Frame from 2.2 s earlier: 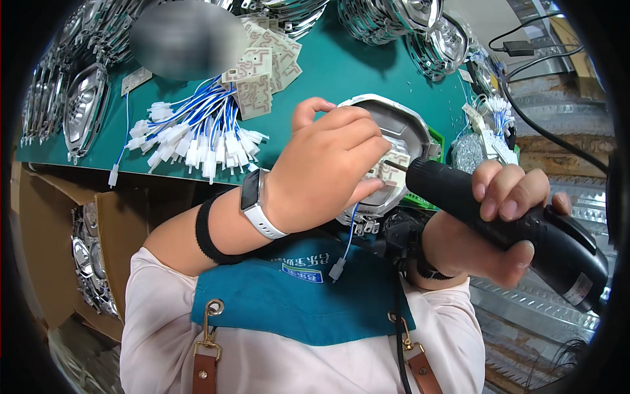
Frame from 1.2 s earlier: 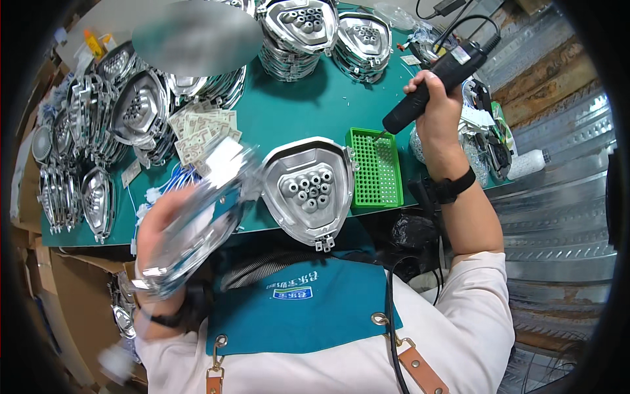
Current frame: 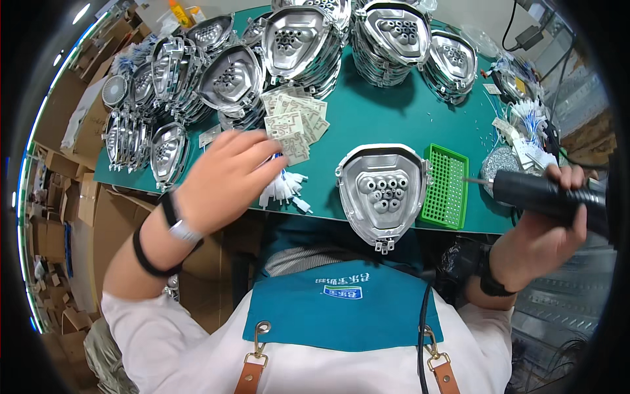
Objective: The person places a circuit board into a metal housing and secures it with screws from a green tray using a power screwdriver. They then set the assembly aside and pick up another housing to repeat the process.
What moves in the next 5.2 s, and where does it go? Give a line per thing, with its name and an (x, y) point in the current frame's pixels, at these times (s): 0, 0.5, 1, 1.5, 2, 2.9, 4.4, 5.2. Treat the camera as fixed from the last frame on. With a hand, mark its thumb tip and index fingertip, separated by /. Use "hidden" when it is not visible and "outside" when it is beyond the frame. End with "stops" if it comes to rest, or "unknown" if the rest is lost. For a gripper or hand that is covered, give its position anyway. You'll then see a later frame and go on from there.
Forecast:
black power screwdriver: (553, 199) (542, 212) (538, 222) (507, 206) (480, 186) (460, 166) (501, 114) (545, 192)
circuit board with blue-white lead: (285, 125) (279, 126) (219, 73) (381, 192) (385, 194) stops
left hand: (259, 178)/(275, 159) (281, 148)/(289, 141) (212, 86)/(205, 56) (371, 208)/(378, 179) (374, 212)/(380, 183) (373, 211)/(375, 183) stops
right hand: (578, 209)/(582, 174) (569, 233)/(575, 181) (569, 245)/(575, 190) (536, 230)/(551, 140) (474, 186)/(498, 112) (447, 186)/(456, 106) (494, 104)/(497, 86) (589, 216)/(584, 163)

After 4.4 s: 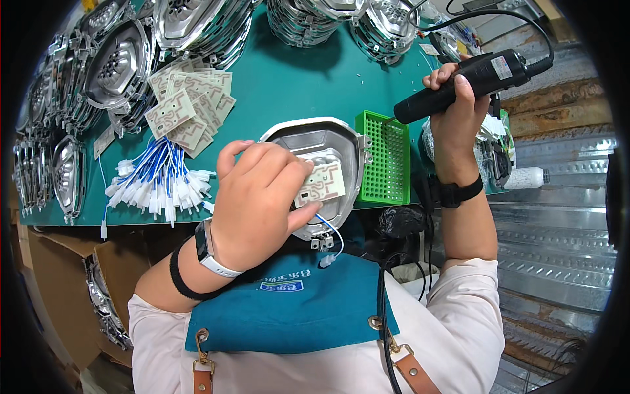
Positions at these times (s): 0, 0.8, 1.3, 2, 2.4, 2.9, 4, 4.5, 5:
black power screwdriver: (463, 85) (526, 185) (459, 224) (447, 210) (542, 303) (529, 257) (484, 187) (479, 183) (518, 237)
shiny metal housing: (313, 177) (313, 177) (313, 177) (313, 177) (311, 176) (284, 179) hidden hidden hidden
left hand: (307, 204)/(308, 170) (310, 205)/(308, 167) (309, 206)/(309, 170) (312, 204)/(311, 171) (310, 202)/(308, 173) (278, 230)/(258, 186) (36, 250)/(29, 243) (108, 153)/(104, 138) (98, 151)/(92, 133)
right hand: (457, 74)/(460, 55) (576, 222)/(573, 165) (484, 276)/(537, 161) (436, 262)/(485, 136) (540, 332)/(589, 265) (548, 277)/(559, 236) (475, 182)/(491, 156) (477, 180)/(490, 143) (534, 263)/(551, 200)

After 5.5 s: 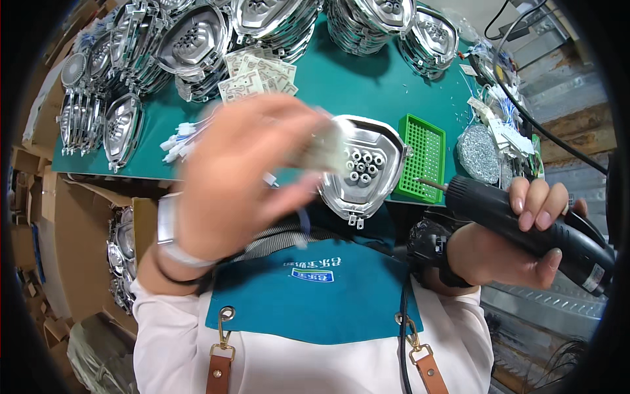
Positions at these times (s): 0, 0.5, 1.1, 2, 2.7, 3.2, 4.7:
black power screwdriver: (532, 227) (483, 182) (460, 173) (517, 200) (504, 177) (508, 195) (493, 186)
circuit board with blue-white lead: (323, 148) (361, 170) stops
left hand: (294, 165)/(307, 110) (354, 185)/(368, 157) (356, 186)/(367, 157) (354, 186)/(363, 160) (348, 187)/(360, 158) (351, 183)/(358, 152) (355, 184)/(356, 159)
right hand: (555, 273)/(582, 195) (481, 200)/(510, 119) (447, 204)/(477, 107) (537, 211)/(548, 167) (501, 174)/(516, 143) (505, 190)/(527, 159) (525, 222)/(534, 119)

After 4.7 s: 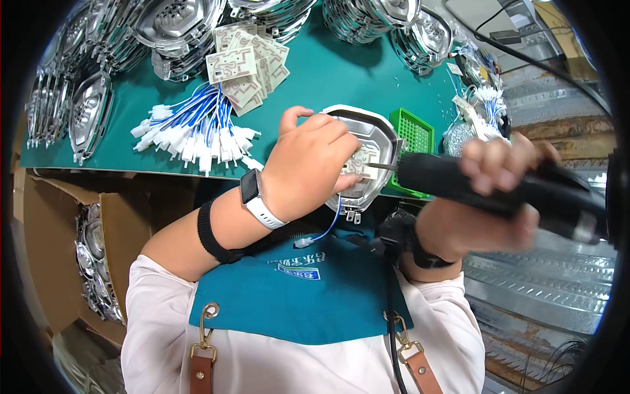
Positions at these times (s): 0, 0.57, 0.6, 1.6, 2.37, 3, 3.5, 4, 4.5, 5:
black power screwdriver: (504, 191) (499, 198) (499, 196) (492, 146) (513, 210) (513, 220) (486, 178) (472, 168) (487, 176) (488, 179)
shiny metal housing: (352, 158) (288, 161) (250, 158) hidden hidden hidden hidden hidden hidden hidden
circuit board with blue-white lead: (231, 65) (231, 65) (231, 65) (231, 65) (229, 59) (363, 125) (353, 167) (351, 168) (361, 159) (361, 159)
left hand: (349, 176)/(354, 151) (293, 170)/(286, 117) (252, 170)/(245, 121) (56, 173)/(48, 152) (216, 86)/(211, 59) (323, 144)/(333, 83) (340, 186)/(349, 158) (340, 186)/(350, 157) (354, 178)/(356, 163) (351, 178)/(369, 168)
right hand: (531, 225)/(543, 138) (502, 200)/(514, 169) (501, 199)/(513, 167) (490, 143)/(494, 125) (530, 219)/(535, 185) (534, 251)/(551, 198) (486, 184)/(500, 122) (458, 169)/(477, 112) (533, 199)/(530, 133) (533, 198)/(527, 135)

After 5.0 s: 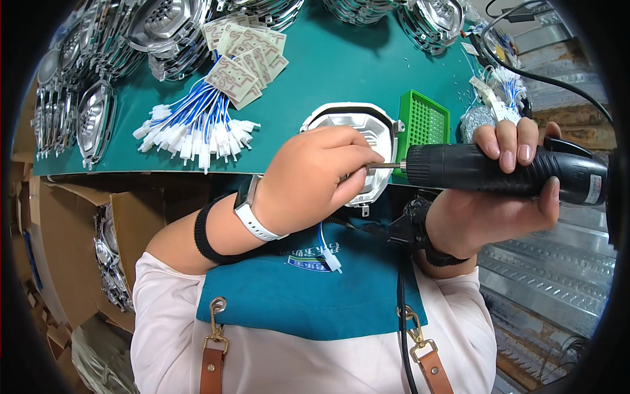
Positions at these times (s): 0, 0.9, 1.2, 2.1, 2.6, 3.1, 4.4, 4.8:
black power screwdriver: (507, 171) (505, 175) (504, 171) (484, 164) (474, 131) (520, 192) (520, 194) (468, 159)
circuit board with blue-white lead: (364, 146) (364, 146) (364, 146) (354, 157) stops
left hand: (356, 169)/(375, 158) (360, 175)/(359, 168) (356, 184)/(359, 177) (346, 174)/(354, 144) (346, 177)/(353, 146) (341, 174)/(345, 143) (342, 174)/(338, 144) (345, 175)/(339, 144)
right hand: (558, 197)/(551, 121) (555, 205)/(552, 125) (548, 187)/(535, 115) (486, 173)/(502, 96) (476, 158)/(475, 76) (533, 202)/(544, 164) (554, 224)/(560, 165) (490, 203)/(503, 102)

